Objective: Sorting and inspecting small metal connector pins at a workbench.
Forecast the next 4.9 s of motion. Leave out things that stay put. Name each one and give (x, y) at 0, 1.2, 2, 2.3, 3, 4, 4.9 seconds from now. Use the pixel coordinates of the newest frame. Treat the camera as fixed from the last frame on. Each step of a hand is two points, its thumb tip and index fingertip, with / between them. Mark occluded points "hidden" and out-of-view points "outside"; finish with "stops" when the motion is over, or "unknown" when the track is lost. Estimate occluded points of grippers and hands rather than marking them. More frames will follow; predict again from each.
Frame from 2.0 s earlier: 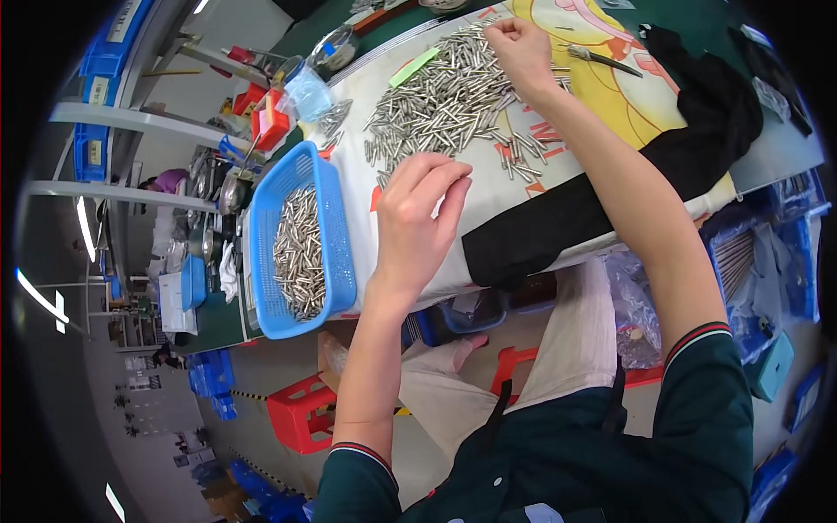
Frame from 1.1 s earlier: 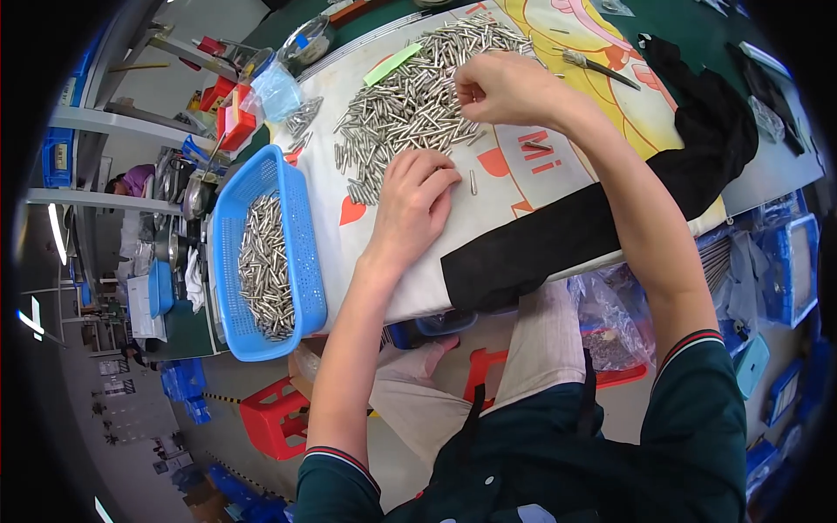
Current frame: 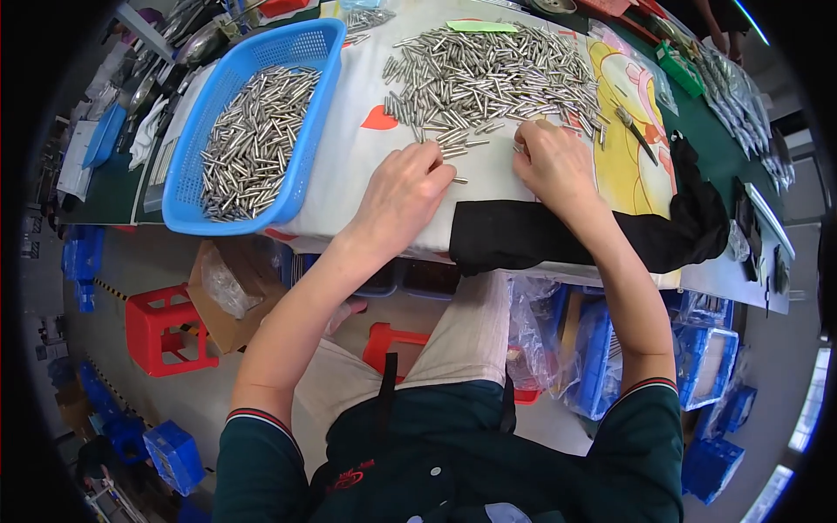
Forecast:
left hand: (440, 183)/(441, 176) (408, 181)/(409, 176) (441, 155)/(446, 151) (429, 170)/(432, 166) (436, 171)/(441, 164) (437, 185)/(436, 180) (472, 71)/(476, 58)
right hand: (522, 153)/(522, 145) (583, 140)/(590, 139) (572, 160)/(570, 153) (566, 168)/(556, 164) (565, 164)/(557, 157) (531, 123)/(532, 125) (488, 80)/(487, 63)

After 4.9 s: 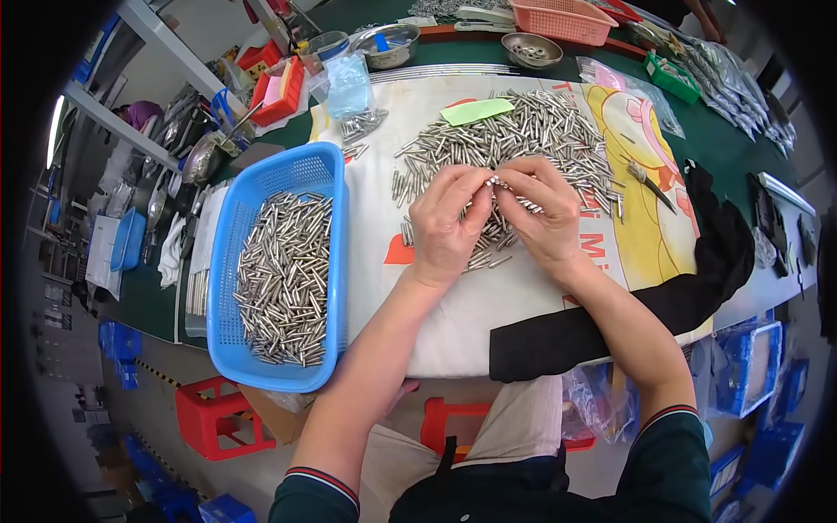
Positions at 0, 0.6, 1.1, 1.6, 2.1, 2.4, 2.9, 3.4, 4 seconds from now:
left hand: (483, 187)/(484, 174) (489, 189)/(491, 173) (488, 187)/(497, 182) (490, 194)/(499, 197) (489, 193)/(501, 198) (488, 196)/(499, 198) (490, 194)/(500, 196) (489, 193)/(498, 194) (489, 192)/(504, 190)
right hand: (501, 191)/(496, 175) (502, 195)/(499, 177) (501, 196)/(503, 194) (503, 197)/(503, 208) (504, 197)/(506, 206) (503, 198)/(503, 205) (501, 205)/(501, 200) (503, 204)/(501, 189) (497, 211)/(486, 182)

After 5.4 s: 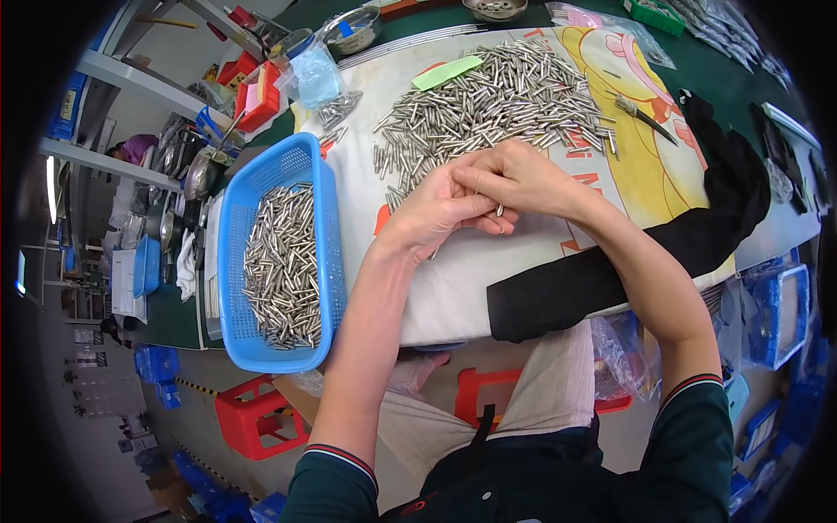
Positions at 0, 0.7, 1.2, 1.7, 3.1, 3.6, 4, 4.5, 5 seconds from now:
bunch of small metal pins: (494, 203) (537, 112) (533, 118) (529, 123) (490, 156) (491, 153) (507, 137) (496, 151) (496, 152)
left hand: (499, 193)/(507, 171) (458, 151)/(473, 141) (459, 153)/(474, 144) (460, 153)/(475, 144) (486, 169)/(501, 180) (481, 163)/(500, 177) (489, 164)/(507, 172) (465, 149)/(480, 158) (466, 154)/(480, 157)
right hand: (457, 171)/(470, 187) (516, 80)/(547, 134) unknown

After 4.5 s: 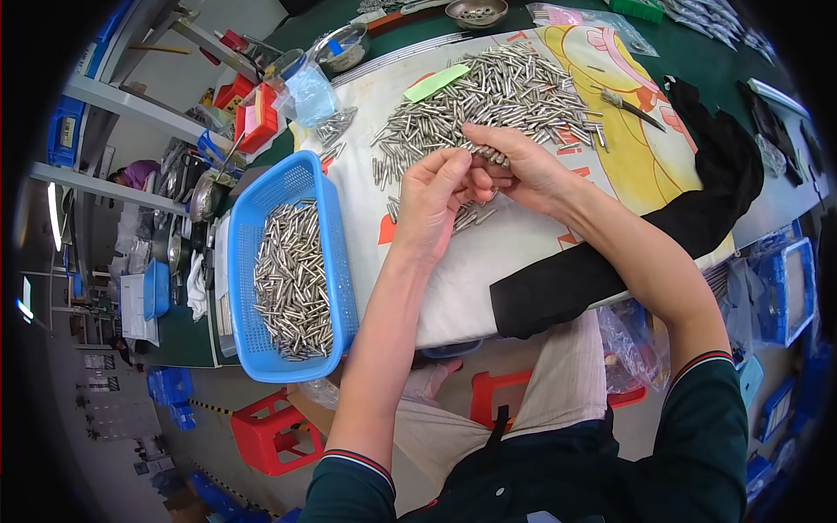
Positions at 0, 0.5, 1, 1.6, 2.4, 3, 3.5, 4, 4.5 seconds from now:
bunch of small metal pins: (487, 154) (487, 155) (483, 159) (484, 158) (482, 166) (503, 139) (504, 140) (484, 163) (510, 135)
left hand: (457, 155)/(473, 162) (459, 159)/(472, 162) (463, 161)/(475, 160) (463, 162)/(473, 161) (464, 163)/(470, 165) (444, 159)/(451, 155) (457, 160)/(467, 151) (479, 171)/(481, 173) (452, 159)/(461, 167)
right hand: (466, 125)/(472, 159) (463, 127)/(469, 160) (461, 129)/(470, 169) (464, 126)/(468, 166) (459, 135)/(471, 170) (479, 106)/(506, 140) (477, 113)/(497, 139) (463, 128)/(481, 163) (484, 105)/(511, 136)

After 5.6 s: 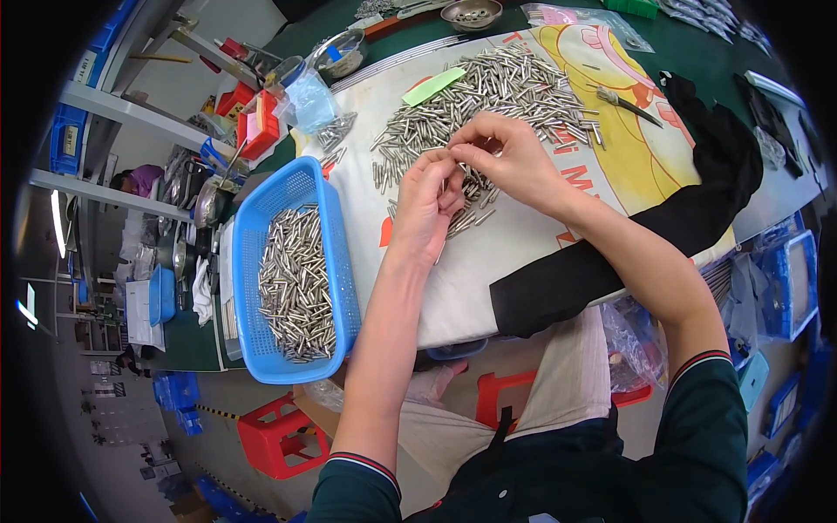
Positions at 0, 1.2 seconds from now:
bunch of small metal pins: (473, 148) (446, 151)
left hand: (444, 162)/(449, 158) (396, 144)/(451, 133)
right hand: (454, 151)/(453, 148) (448, 189)/(448, 184)

